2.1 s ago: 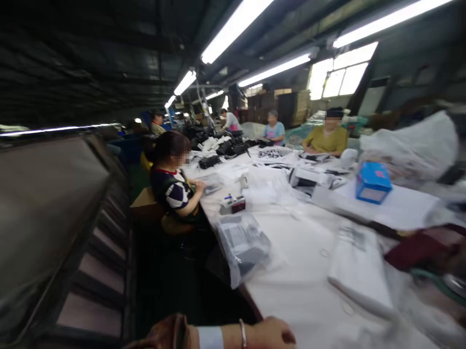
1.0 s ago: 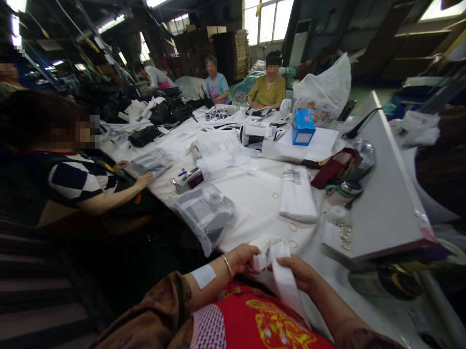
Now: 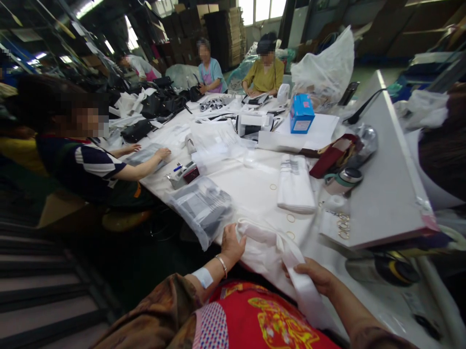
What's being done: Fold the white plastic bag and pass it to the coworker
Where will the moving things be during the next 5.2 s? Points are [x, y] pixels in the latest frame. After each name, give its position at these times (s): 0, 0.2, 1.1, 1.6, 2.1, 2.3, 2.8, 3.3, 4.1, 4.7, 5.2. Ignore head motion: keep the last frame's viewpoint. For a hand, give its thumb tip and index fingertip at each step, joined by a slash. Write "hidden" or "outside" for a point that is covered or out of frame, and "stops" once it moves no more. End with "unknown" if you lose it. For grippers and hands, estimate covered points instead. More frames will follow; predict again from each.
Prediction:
left hand: [246, 237]/[239, 226] [262, 258]/[259, 246] [251, 242]/[250, 227] [243, 238]/[243, 223] [244, 238]/[241, 223] [244, 233]/[242, 223] [245, 220]/[243, 216] [251, 209]/[250, 206] [257, 209]/[251, 199] [253, 216]/[258, 202] [245, 218]/[250, 212]
right hand: [295, 271]/[286, 264] [295, 271]/[286, 265] [294, 271]/[287, 267] [293, 270]/[287, 267] [292, 270]/[287, 266] [294, 269]/[288, 265] [297, 260]/[291, 260] [299, 257]/[292, 256] [302, 259]/[301, 262] [303, 264]/[301, 257] [303, 264]/[302, 257]

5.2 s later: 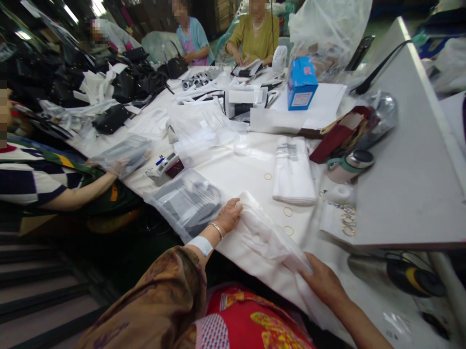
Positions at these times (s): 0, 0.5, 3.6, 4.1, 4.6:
white plastic bag: [282, 248] [276, 245] [293, 263] [293, 267] [293, 272]
left hand: [237, 217]/[241, 210] [234, 221]/[238, 212] [286, 307]/[288, 298] [300, 323]/[305, 313] [278, 298]/[281, 298]
right hand: [302, 267]/[300, 257] [302, 267]/[301, 255] [317, 257]/[313, 265] unknown

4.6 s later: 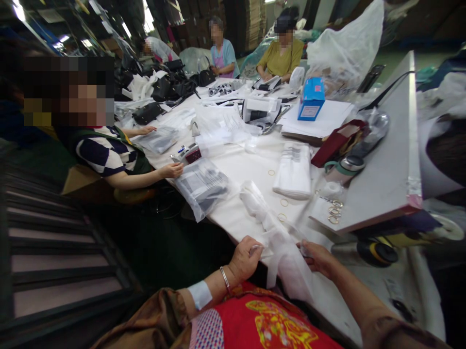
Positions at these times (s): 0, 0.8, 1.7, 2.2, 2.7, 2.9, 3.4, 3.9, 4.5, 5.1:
white plastic bag: [278, 242] [279, 242] [281, 240] [278, 236] [276, 235] [279, 239] [276, 234] [272, 236] [260, 239] [240, 234]
left hand: [261, 250]/[263, 252] [276, 306]/[284, 299] [286, 274]/[281, 270] unknown
right hand: [302, 241]/[296, 246] [301, 241]/[297, 247] [301, 241]/[297, 247] [292, 243]/[290, 250] unknown

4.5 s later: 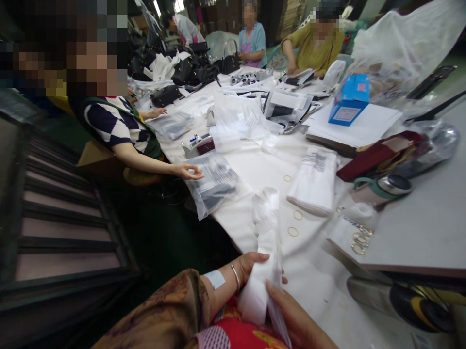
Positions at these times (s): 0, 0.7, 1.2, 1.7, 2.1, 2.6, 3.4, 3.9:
white plastic bag: [267, 254] [244, 244] [236, 237] [235, 233] [239, 236] [243, 235] [242, 236] [205, 207]
left hand: [266, 258]/[279, 272] [239, 265]/[244, 267] [223, 258]/[230, 260] [223, 249]/[231, 254] [229, 246]/[239, 252] [236, 249]/[246, 253] [234, 249]/[247, 252] [192, 214]/[208, 216]
right hand: [266, 281]/[255, 281] [278, 208]/[281, 205] [276, 209]/[286, 203] [276, 216]/[279, 218] [254, 224]/[243, 225] [265, 209]/[257, 208] [268, 204]/[265, 200] [236, 170]/[234, 168]

